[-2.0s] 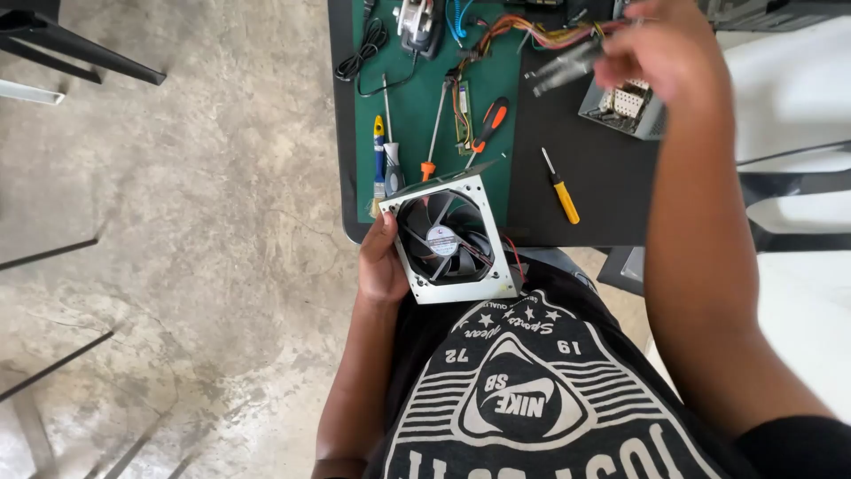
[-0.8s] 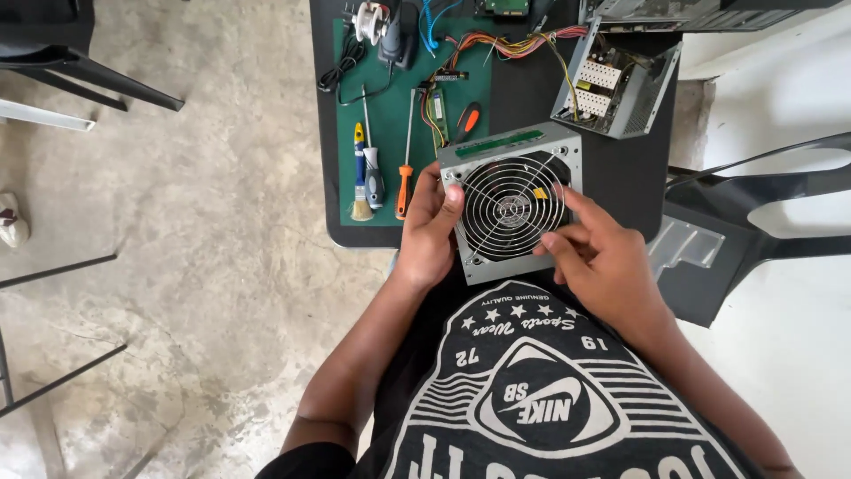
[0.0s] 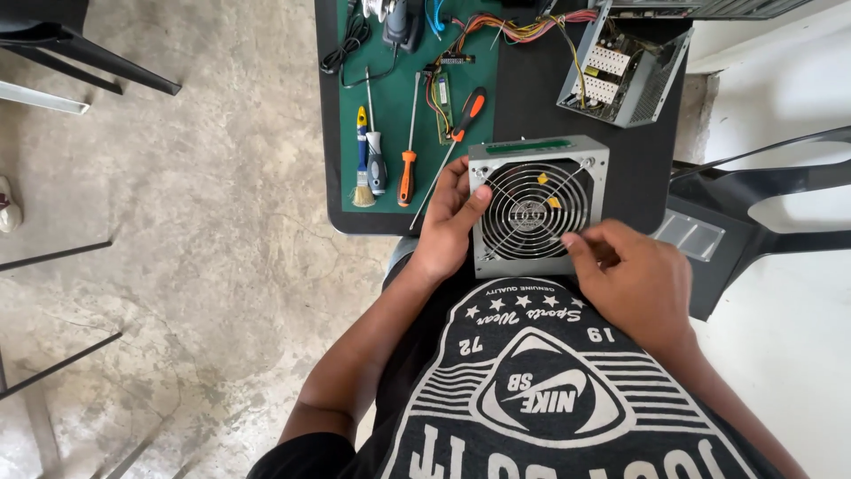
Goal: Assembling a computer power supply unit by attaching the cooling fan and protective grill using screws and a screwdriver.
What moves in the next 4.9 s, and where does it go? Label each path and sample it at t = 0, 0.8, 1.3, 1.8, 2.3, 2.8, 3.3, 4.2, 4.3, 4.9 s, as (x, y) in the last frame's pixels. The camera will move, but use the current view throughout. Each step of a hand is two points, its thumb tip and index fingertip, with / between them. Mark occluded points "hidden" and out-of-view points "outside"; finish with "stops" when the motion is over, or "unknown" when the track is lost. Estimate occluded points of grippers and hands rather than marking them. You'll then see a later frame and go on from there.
round wire fan grill: (535, 210) (539, 207) (542, 204) (538, 207) (535, 207) (531, 206) (528, 209) (526, 207) (530, 211) (531, 182)
left hand: (482, 188)/(478, 160) (499, 187)/(484, 156) (502, 187)/(487, 153) (502, 192)/(484, 153) (498, 186)/(482, 156) (493, 171)/(494, 154) (498, 184)/(491, 182) (495, 177)/(495, 172) (482, 173)/(498, 172) (478, 148)/(477, 153)
right hand: (569, 240)/(586, 246) (562, 197)/(571, 227) (562, 185)/(558, 213) (563, 180)/(560, 184) (576, 171)/(580, 215) (546, 184)/(595, 147) (554, 185)/(572, 185) (507, 221)/(540, 158) (515, 219)/(555, 170) (531, 215)/(533, 234)

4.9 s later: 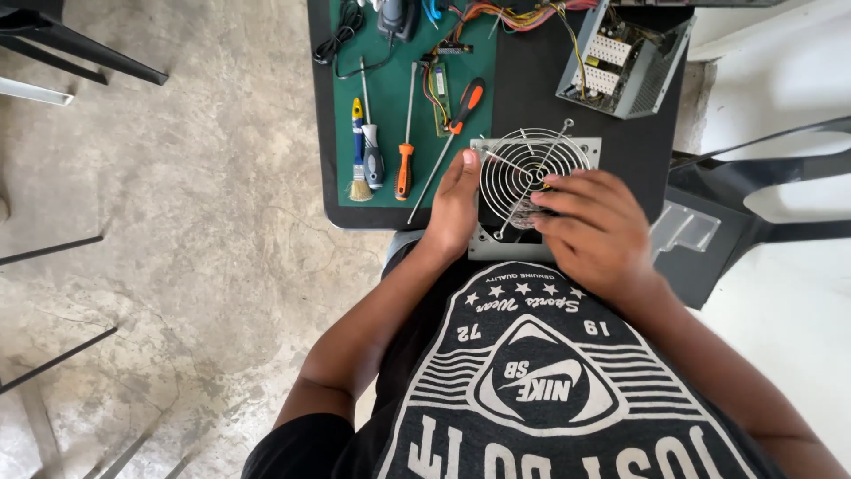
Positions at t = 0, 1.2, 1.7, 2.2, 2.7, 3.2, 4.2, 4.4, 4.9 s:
grey power supply cover with fan: (532, 198) (531, 199) (535, 198) (533, 194) (529, 183) (520, 184) (515, 189) stops
round wire fan grill: (533, 178) (532, 192) (535, 191) (533, 187) (530, 189) (519, 192) (517, 190) stops
left hand: (479, 142)/(476, 145) (477, 154)/(494, 171) (482, 150)/(499, 157) (514, 186)/(481, 140) (508, 195)/(505, 156) (489, 174)/(493, 154) (512, 192)/(497, 152) (512, 192)/(498, 151) (502, 191)/(494, 161)
right hand: (534, 212)/(536, 231) (519, 244)/(525, 230) (555, 192)/(559, 174) (543, 199)/(548, 178) (540, 196)/(552, 169) (539, 196)/(572, 151) (545, 198)/(556, 151) (551, 174)/(541, 150) (547, 194)/(555, 147)

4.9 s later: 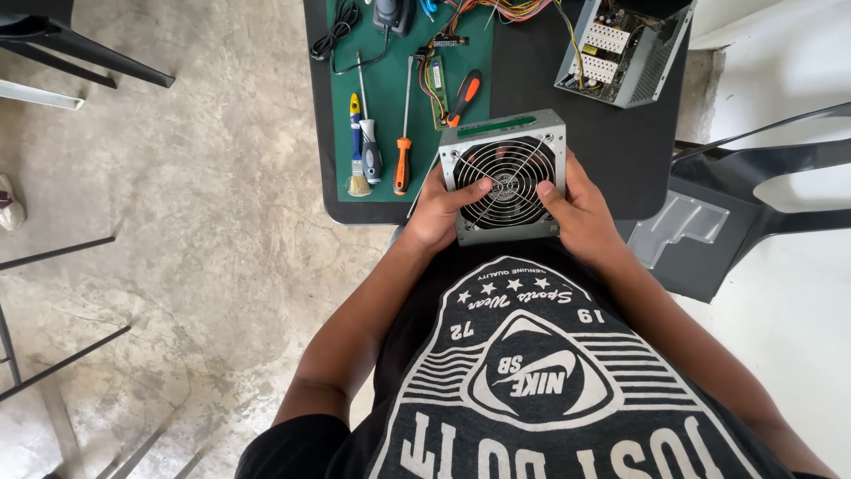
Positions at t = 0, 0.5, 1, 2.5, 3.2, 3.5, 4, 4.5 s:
grey power supply cover with fan: (504, 178) (501, 178) (498, 178) (512, 196) (512, 190) (510, 189) (512, 194) (517, 195)
round wire fan grill: (505, 184) (504, 185) (497, 179) (511, 201) (513, 194) (510, 194) (513, 197) (518, 198)
left hand: (495, 182)/(487, 152) (497, 179)/(487, 155) (480, 163)/(479, 146) (473, 171)/(467, 134) (472, 168)/(473, 142) (472, 173)/(470, 140) (481, 177)/(475, 146) (490, 183)/(477, 155)
right hand: (541, 184)/(549, 138) (543, 197)/(548, 153) (551, 202)/(550, 168) (561, 170)/(553, 151) (565, 184)/(557, 147) (563, 183)/(567, 134) (565, 194)/(569, 142) (570, 195)/(574, 148)

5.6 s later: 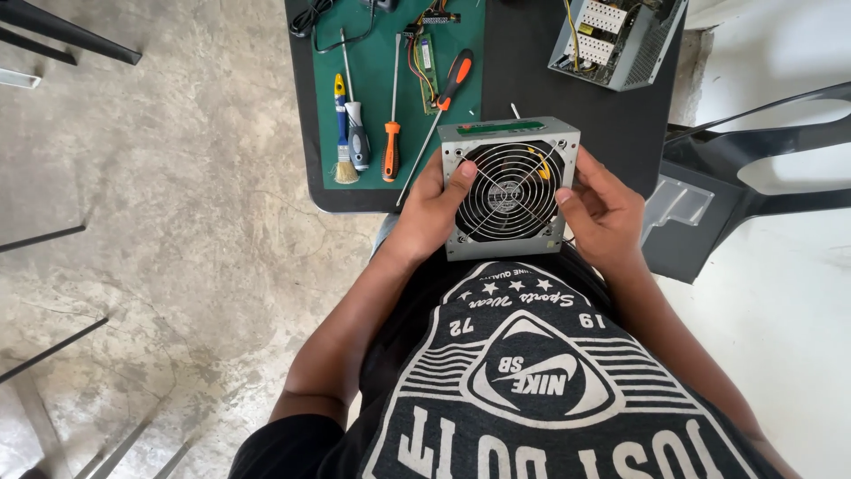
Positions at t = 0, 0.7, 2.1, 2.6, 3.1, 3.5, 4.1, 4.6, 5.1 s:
grey power supply cover with fan: (508, 189) (503, 191) (442, 175) (459, 173) (476, 168) (505, 171) (507, 172) (514, 175) (521, 174)
round wire fan grill: (507, 193) (504, 187) (446, 177) (461, 173) (476, 167) (505, 171) (508, 171) (516, 173) (525, 173)
small silver screw: (471, 113) (471, 113) hidden hidden hidden (483, 116) (486, 120) (494, 123) (497, 122)
left hand: (470, 157)/(469, 130) (467, 149)/(474, 160) (402, 153)/(411, 147) (420, 140)/(435, 139) (442, 132)/(421, 164) (483, 120)/(467, 148) (487, 126)/(469, 152) (499, 132)/(485, 155) (499, 131)/(497, 145)
right hand: (561, 192)/(575, 147) (552, 185)/(559, 143) (466, 108)/(476, 120) (470, 109)/(473, 114) (581, 24)/(566, 21) (483, 101)/(480, 111) (489, 104)/(486, 114) (493, 114)/(495, 123) (500, 111)/(505, 137)

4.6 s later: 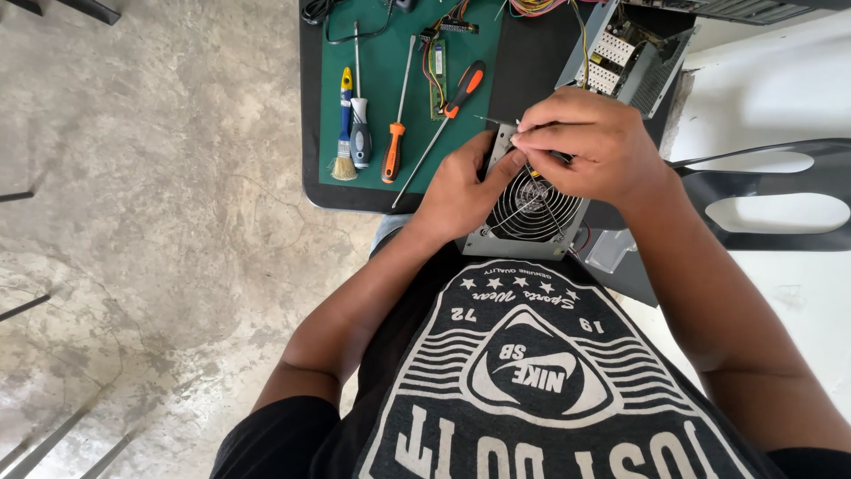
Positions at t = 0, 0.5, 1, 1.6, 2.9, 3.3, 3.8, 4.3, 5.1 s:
grey power supply cover with fan: (529, 194) (534, 194) (534, 184) (501, 159) (507, 153) (508, 157) (502, 153) (501, 146) (503, 126)
round wire fan grill: (532, 193) (538, 193) (536, 183) (503, 155) (510, 156) (511, 158) (507, 158) (507, 158) (517, 151)
yellow-handled screwdriver: (533, 170) (533, 170) (533, 170) (538, 172) (559, 116) (556, 121) (543, 138) (556, 150) (570, 171)
small silver screw: (513, 141) (517, 141) (500, 129) (459, 114) (476, 113) (477, 116) (482, 119) (486, 126) (496, 133)
left hand: (521, 151)/(502, 171) (519, 150)/(512, 162) (502, 138)/(503, 144) (459, 111)/(467, 138) (481, 119)/(480, 119) (480, 121)/(479, 120) (488, 128)/(478, 121) (489, 137)/(466, 116) (508, 147)/(479, 123)
right hand: (520, 134)/(522, 143) (529, 132)/(530, 158) (629, 67)/(622, 66) (532, 182)/(541, 174) (619, 113)/(584, 104) (604, 118)/(572, 109) (549, 164)/(581, 135) (534, 170)/(586, 144) (572, 190)/(587, 172)

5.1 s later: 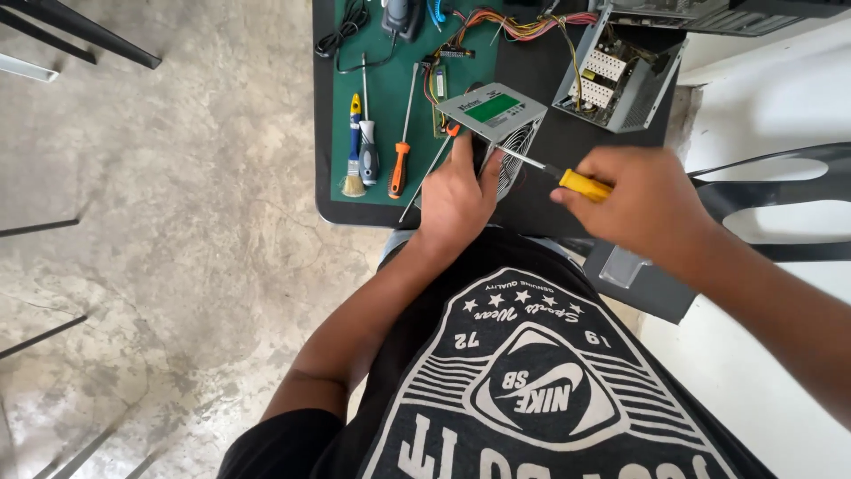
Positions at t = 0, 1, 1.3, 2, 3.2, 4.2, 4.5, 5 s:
grey power supply cover with fan: (497, 137) (512, 127) (520, 134) (513, 139) (581, 190) (526, 160) (495, 108) (516, 124)
round wire fan grill: (512, 160) (531, 145) (534, 162) (537, 157) (569, 208) (530, 174) (512, 140) (533, 154)
yellow-handled screwdriver: (564, 177) (573, 208) (580, 192) (574, 228) (811, 273) (605, 213) (596, 232) (578, 194)
small silver screw: (493, 145) (508, 148) (509, 153) (518, 170) (476, 153) (478, 143) (484, 126) (503, 140)
left hand: (503, 156)/(476, 135) (509, 156)/(486, 130) (509, 162)/(491, 128) (512, 175)/(492, 159) (486, 169)/(498, 105) (491, 144)/(477, 119) (487, 132)/(461, 104) (509, 142)/(488, 115)
right hand: (564, 194)/(579, 176) (592, 175)/(547, 216) (579, 201)/(582, 177) (567, 219)/(556, 249) (761, 283)/(751, 201) (607, 190)/(588, 180) (589, 242)/(593, 213) (579, 214)/(587, 179)

